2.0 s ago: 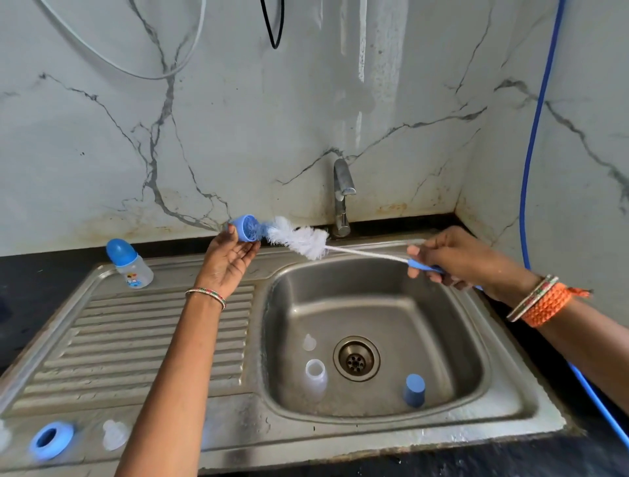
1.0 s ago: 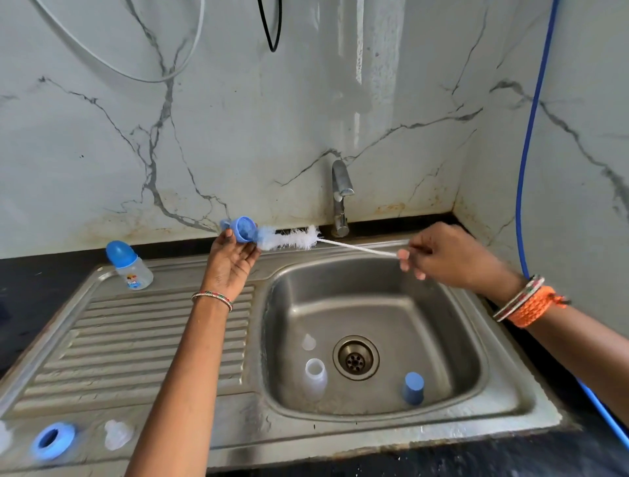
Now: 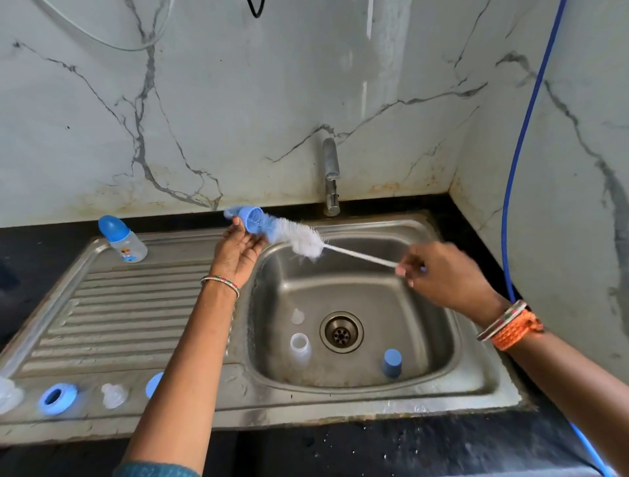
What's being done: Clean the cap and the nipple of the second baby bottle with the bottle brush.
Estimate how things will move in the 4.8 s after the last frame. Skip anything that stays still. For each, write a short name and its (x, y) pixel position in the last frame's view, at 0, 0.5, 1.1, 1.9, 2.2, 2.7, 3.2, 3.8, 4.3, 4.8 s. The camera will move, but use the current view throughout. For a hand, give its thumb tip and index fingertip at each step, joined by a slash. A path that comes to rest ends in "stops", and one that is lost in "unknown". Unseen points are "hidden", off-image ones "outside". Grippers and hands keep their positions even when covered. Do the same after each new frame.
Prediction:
blue and white bottle brush: (336, 249) (356, 247) (365, 239) (373, 241) (355, 242) (367, 247) (368, 250) (364, 239) (353, 235) (349, 241)
small blue screw ring: (253, 219) (266, 230) (263, 223) (298, 273) (314, 293) stops
small blue bottle cap: (392, 362) (392, 362) (392, 362) (392, 362) (392, 362) (392, 362) (379, 296) (246, 245) (261, 241) (258, 240)
left hand: (252, 214)/(255, 213) (254, 230)/(268, 229) (255, 223)/(265, 221) (301, 275)/(305, 270) (315, 302)/(309, 290) (366, 343)/(383, 311) (369, 287)/(375, 285) (230, 243)/(241, 236) (247, 226)/(260, 236) (243, 229)/(255, 233)
right hand: (399, 268)/(404, 278) (426, 255)/(432, 263) (426, 248)/(431, 252) (422, 254)/(418, 256) (399, 250)/(394, 251) (411, 257)/(402, 254) (427, 261)/(417, 256) (427, 241)/(418, 236) (428, 241)/(415, 230) (414, 248)/(407, 243)

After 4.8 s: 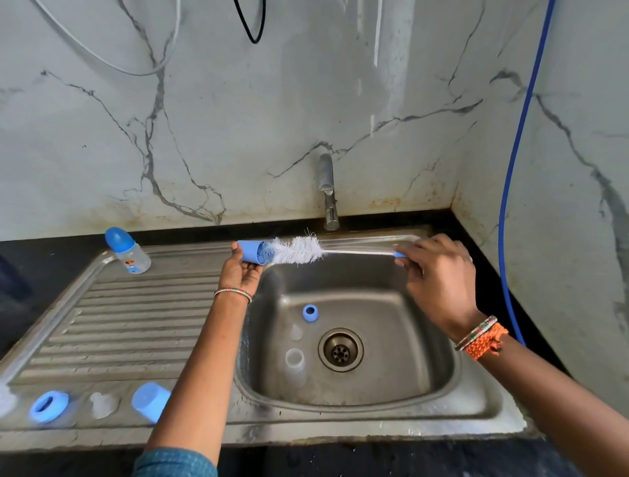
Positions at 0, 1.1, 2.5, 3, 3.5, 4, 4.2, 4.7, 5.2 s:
blue and white bottle brush: (339, 252) (337, 296) (339, 299) (343, 301) (343, 289) (344, 296) (342, 295) (345, 288) (350, 282)
small blue bottle cap: (254, 252) (251, 250) (255, 265) (258, 262) (254, 264) (256, 264) (253, 264) (254, 265) (258, 264)
right hand: (405, 259)/(397, 253) (389, 312)/(393, 329) (389, 319)/(386, 329) (392, 321)/(403, 331) (389, 311)/(397, 307) (392, 314)/(404, 327) (391, 303)/(403, 324) (389, 309)/(399, 305) (403, 290)/(402, 289)

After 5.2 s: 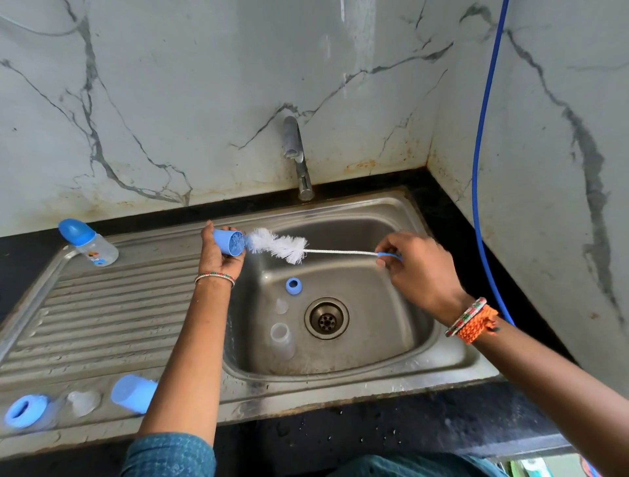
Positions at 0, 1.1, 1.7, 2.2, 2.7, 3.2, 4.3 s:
blue and white bottle brush: (324, 251) (321, 275) (328, 244) (329, 253) (325, 260) (320, 287) (358, 258)
small blue bottle cap: (229, 242) (229, 240) (238, 248) (239, 253) (231, 255) (228, 255) (263, 273)
left hand: (214, 218)/(222, 231) (214, 217)/(221, 227) (231, 229)/(230, 237) (230, 232)/(234, 240) (222, 233)/(223, 244) (219, 234)/(217, 242) (244, 262)/(257, 272)
right hand: (379, 254)/(377, 253) (385, 288)/(369, 299) (401, 256)/(375, 237) (403, 270)/(369, 250) (384, 266)/(361, 261) (372, 294)/(360, 301) (403, 284)/(387, 285)

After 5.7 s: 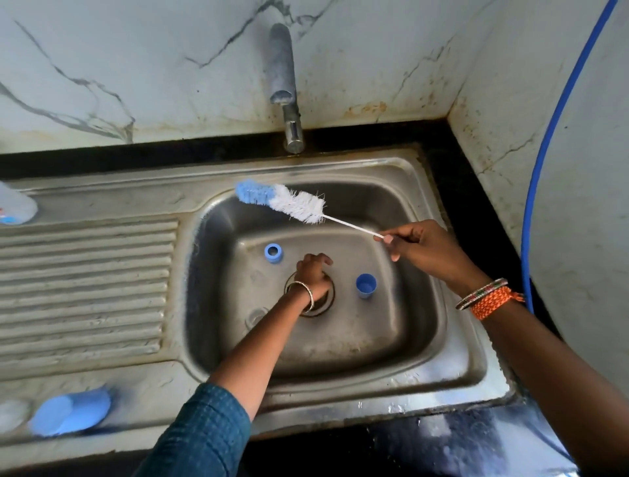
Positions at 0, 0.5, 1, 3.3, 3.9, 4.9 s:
blue and white bottle brush: (338, 221) (333, 219) (335, 224) (320, 275) (328, 253) (352, 233)
clear bottle nipple: hidden (258, 272) (260, 257) (215, 213) (213, 241) (247, 255)
left hand: (320, 279)/(328, 263) (265, 283)/(256, 269) (262, 252)/(262, 253) (208, 197)/(224, 203) (198, 229)/(213, 226) (257, 264)/(258, 260)
right hand: (384, 236)/(376, 242) (374, 255)/(373, 241) (381, 251)/(378, 247) (387, 316)/(385, 331) (406, 290)/(397, 293) (402, 260)/(398, 283)

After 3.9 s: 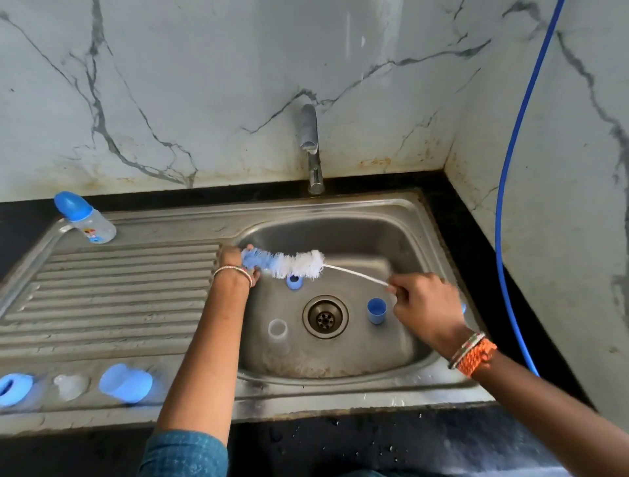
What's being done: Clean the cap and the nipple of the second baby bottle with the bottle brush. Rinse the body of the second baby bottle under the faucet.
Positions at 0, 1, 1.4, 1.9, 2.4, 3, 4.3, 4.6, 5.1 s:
blue and white bottle brush: (339, 269) (361, 255) (378, 263) (481, 269) (488, 271) stops
clear bottle nipple: (247, 256) (272, 277) (279, 298) (281, 304) stops
small translucent bottle body: (279, 334) (279, 334) (279, 334) (279, 334) (279, 334) (299, 228) (292, 236) (306, 241) (304, 230)
left hand: (236, 247)/(248, 244) (279, 285)/(280, 282) (288, 312)/(278, 297) (381, 266)/(400, 266) (238, 286)/(251, 281) (303, 211)/(301, 227) (291, 212)/(292, 229) (299, 213)/(305, 232) (291, 223)/(313, 234)
right hand: (403, 291)/(396, 295) (402, 274)/(398, 290) (417, 288)/(408, 291) (502, 322)/(514, 323) (279, 335)/(275, 298) (324, 183)/(320, 189) (313, 177)/(310, 177) (302, 206)/(312, 211) (309, 197)/(308, 209)

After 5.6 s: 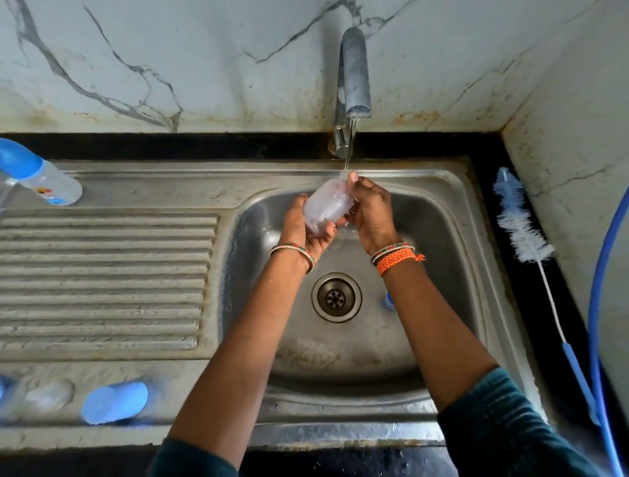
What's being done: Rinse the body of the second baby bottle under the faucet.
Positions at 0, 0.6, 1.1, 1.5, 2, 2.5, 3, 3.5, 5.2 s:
small translucent bottle body: (328, 204) (324, 210) (318, 200) (316, 202) (327, 196) (330, 198) (341, 173) (336, 177) (330, 165)
left hand: (309, 197)/(331, 210) (309, 218)/(334, 226) (290, 191)/(320, 215) (296, 200)/(317, 211) (305, 187)/(318, 206) (302, 190)/(324, 214) (319, 189)/(343, 187) (288, 182)/(309, 189) (312, 132)/(334, 153)
right hand: (344, 176)/(339, 187) (326, 170)/(328, 176) (336, 174)/(327, 175) (341, 195)/(334, 184) (352, 175)/(349, 180) (350, 165)/(341, 185) (318, 167)/(348, 148) (321, 159)/(329, 164) (330, 155)/(326, 143)

